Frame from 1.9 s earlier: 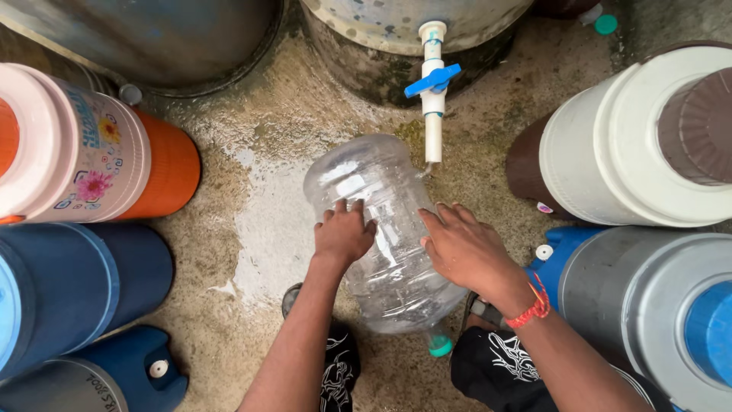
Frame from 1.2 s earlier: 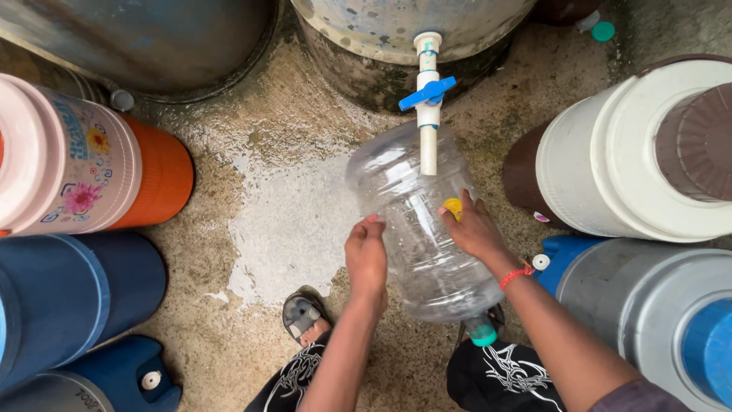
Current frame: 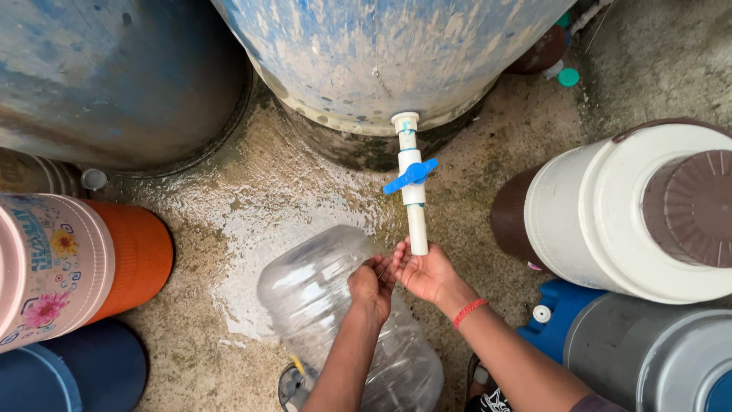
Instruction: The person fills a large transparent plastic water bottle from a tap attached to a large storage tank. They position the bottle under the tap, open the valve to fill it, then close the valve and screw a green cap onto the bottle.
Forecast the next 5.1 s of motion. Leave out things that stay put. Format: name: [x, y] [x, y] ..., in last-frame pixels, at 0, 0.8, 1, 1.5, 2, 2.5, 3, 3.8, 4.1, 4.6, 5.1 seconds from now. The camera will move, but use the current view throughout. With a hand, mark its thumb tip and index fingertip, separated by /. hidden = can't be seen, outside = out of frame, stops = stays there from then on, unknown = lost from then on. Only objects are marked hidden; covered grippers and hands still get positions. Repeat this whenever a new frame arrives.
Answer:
large clear plastic water bottle with green cap: [343, 326] [343, 326] [345, 346] [353, 331] [387, 318] [382, 312] [386, 315] [374, 343] [365, 339] [366, 353] [368, 372]
left hand: [372, 263]/[380, 255] [362, 245]/[374, 246] [288, 263]/[256, 256] [291, 290]/[285, 288] [325, 294]/[312, 304] [317, 296]/[321, 309] [366, 315]/[345, 308] outside/[307, 377] outside/[344, 402] [372, 401]/[360, 373] [358, 388]/[355, 369]
right hand: [410, 239]/[407, 243] [412, 322]/[420, 323] [412, 336]/[418, 336] [384, 350]/[388, 310] [374, 352]/[397, 301] [380, 320]/[415, 285] [367, 351]/[380, 299] [369, 369]/[371, 317] [367, 381]/[361, 328] [401, 379]/[396, 323] [405, 395]/[391, 339]

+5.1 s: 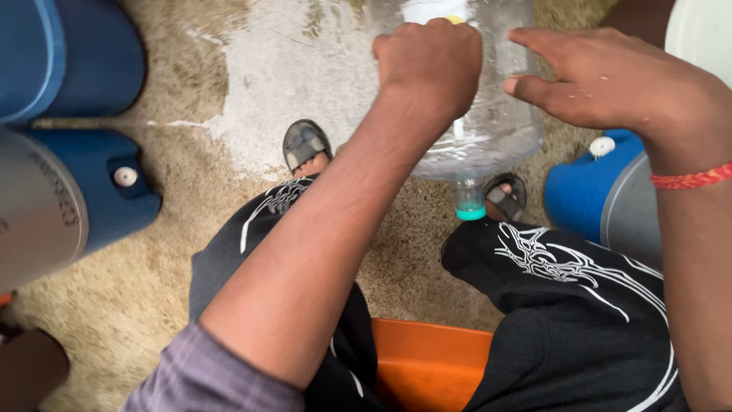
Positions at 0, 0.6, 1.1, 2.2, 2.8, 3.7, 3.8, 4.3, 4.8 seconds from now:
large clear plastic water bottle with green cap: [457, 74] [431, 55] [416, 64] [487, 43] [461, 48] [405, 59] [420, 52] [443, 28] [513, 52]
left hand: [449, 73]/[449, 59] [467, 93]/[455, 60] [409, 12]/[383, 41] [469, 8]/[430, 9] outside/[413, 16] [351, 54]/[331, 97] [388, 48]/[348, 87] [363, 27]/[341, 52] [383, 12]/[382, 47]
right hand: [511, 89]/[516, 24] [504, 119]/[502, 75] [489, 119]/[492, 74] [468, 99]/[489, 44] [467, 97]/[508, 46] [447, 95]/[487, 90] [442, 89]/[492, 89] [531, 56]/[528, 75] [576, 32]/[580, 63]

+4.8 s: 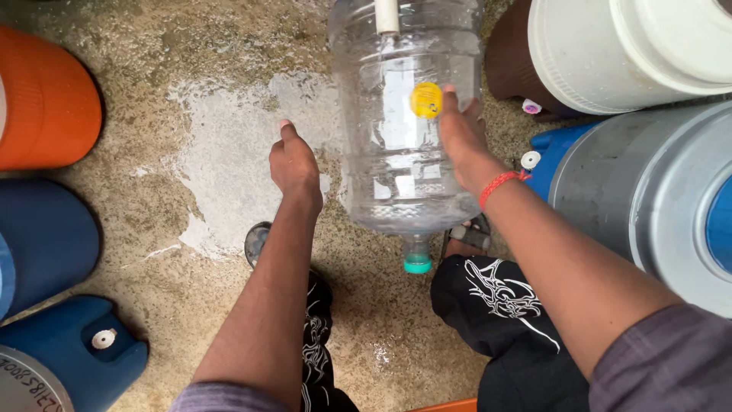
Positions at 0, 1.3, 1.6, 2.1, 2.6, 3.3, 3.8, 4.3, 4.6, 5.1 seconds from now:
large clear plastic water bottle with green cap: [408, 109] [395, 111] [347, 129] [311, 134] [368, 154] [403, 132] [365, 135] [373, 146] [390, 141] [352, 152]
left hand: [281, 120]/[297, 141] [243, 132]/[272, 149] [276, 144]/[281, 158] [224, 139]/[249, 147] [239, 111]/[263, 121] [333, 93]/[306, 69] [323, 59]/[290, 21] [352, 66]/[321, 30] [372, 95]/[342, 59] [260, 65]/[278, 82]
right hand: [448, 82]/[471, 97] [446, 80]/[467, 89] [512, 63]/[492, 100] [388, 88]/[386, 97] [424, 70]/[429, 64] [383, 107]/[379, 61] [363, 111]/[374, 59] [379, 83]/[394, 27] [398, 58]/[418, 20] [336, 122]/[317, 86]

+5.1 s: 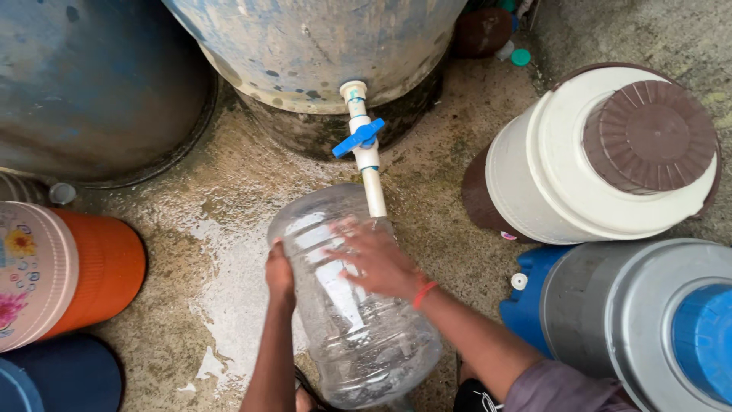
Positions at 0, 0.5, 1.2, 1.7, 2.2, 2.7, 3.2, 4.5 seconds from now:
large clear plastic water bottle with green cap: [355, 295] [411, 323] [400, 324] [399, 327] [397, 326] [392, 338] [396, 344] [389, 341]
left hand: [275, 232]/[290, 237] [346, 246]/[335, 258] [330, 243]/[326, 236] [329, 251]/[331, 235] [315, 252]/[315, 241] [428, 357]/[351, 358] [425, 383]/[345, 379] [411, 357]/[339, 355]
right hand: [339, 277]/[321, 249] [440, 210]/[443, 223] [425, 220]/[440, 226] [416, 237]/[409, 238] [363, 243]/[347, 235] [344, 249]/[337, 247] [366, 261]/[358, 253] [354, 240]/[335, 251]

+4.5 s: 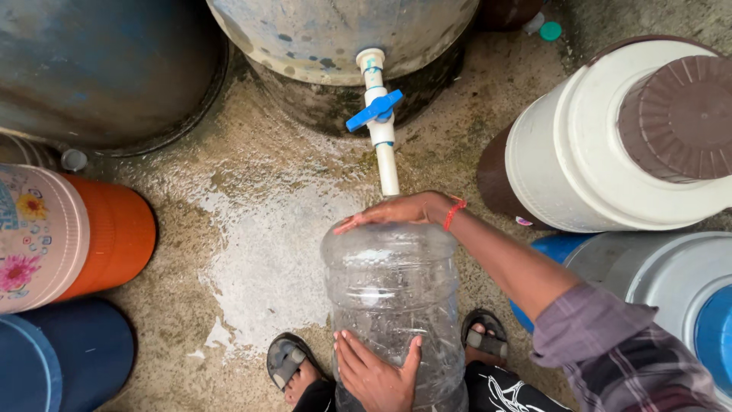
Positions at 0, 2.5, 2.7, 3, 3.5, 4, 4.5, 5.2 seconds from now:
large clear plastic water bottle with green cap: [395, 320] [393, 290] [398, 291] [407, 296] [405, 296] [392, 293] [397, 292] [386, 298]
right hand: [363, 217]/[344, 228] [355, 229]/[361, 234] [369, 237]/[392, 238] [386, 248]/[398, 241] [409, 255]/[410, 246] [400, 267]/[400, 252] [393, 212]/[384, 209] [371, 226]/[366, 205]

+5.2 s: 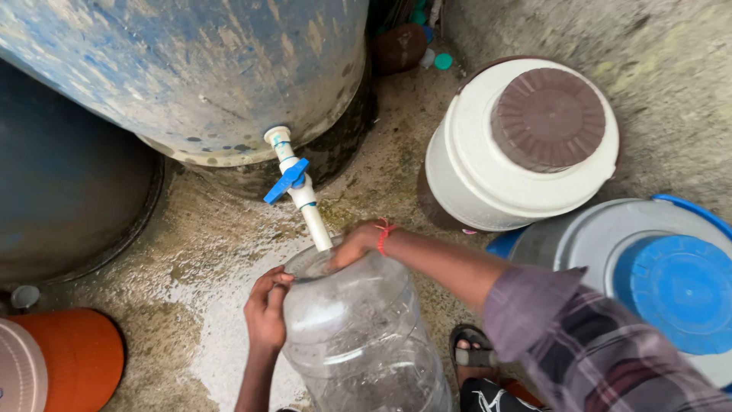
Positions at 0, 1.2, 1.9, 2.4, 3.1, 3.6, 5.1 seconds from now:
large clear plastic water bottle with green cap: [360, 338] [358, 338] [330, 342] [336, 359] [313, 370] outside [261, 335]
left hand: [282, 286]/[291, 281] [286, 269]/[269, 267] [244, 340]/[268, 354] [294, 351]/[285, 373] [222, 374]/[263, 381] outside [291, 268]/[240, 245]
right hand: [329, 272]/[322, 252] [327, 273]/[329, 244] [349, 266]/[352, 264] [362, 307]/[369, 295] [333, 324]/[347, 304] [338, 330]/[277, 286] [336, 396]/[352, 334]

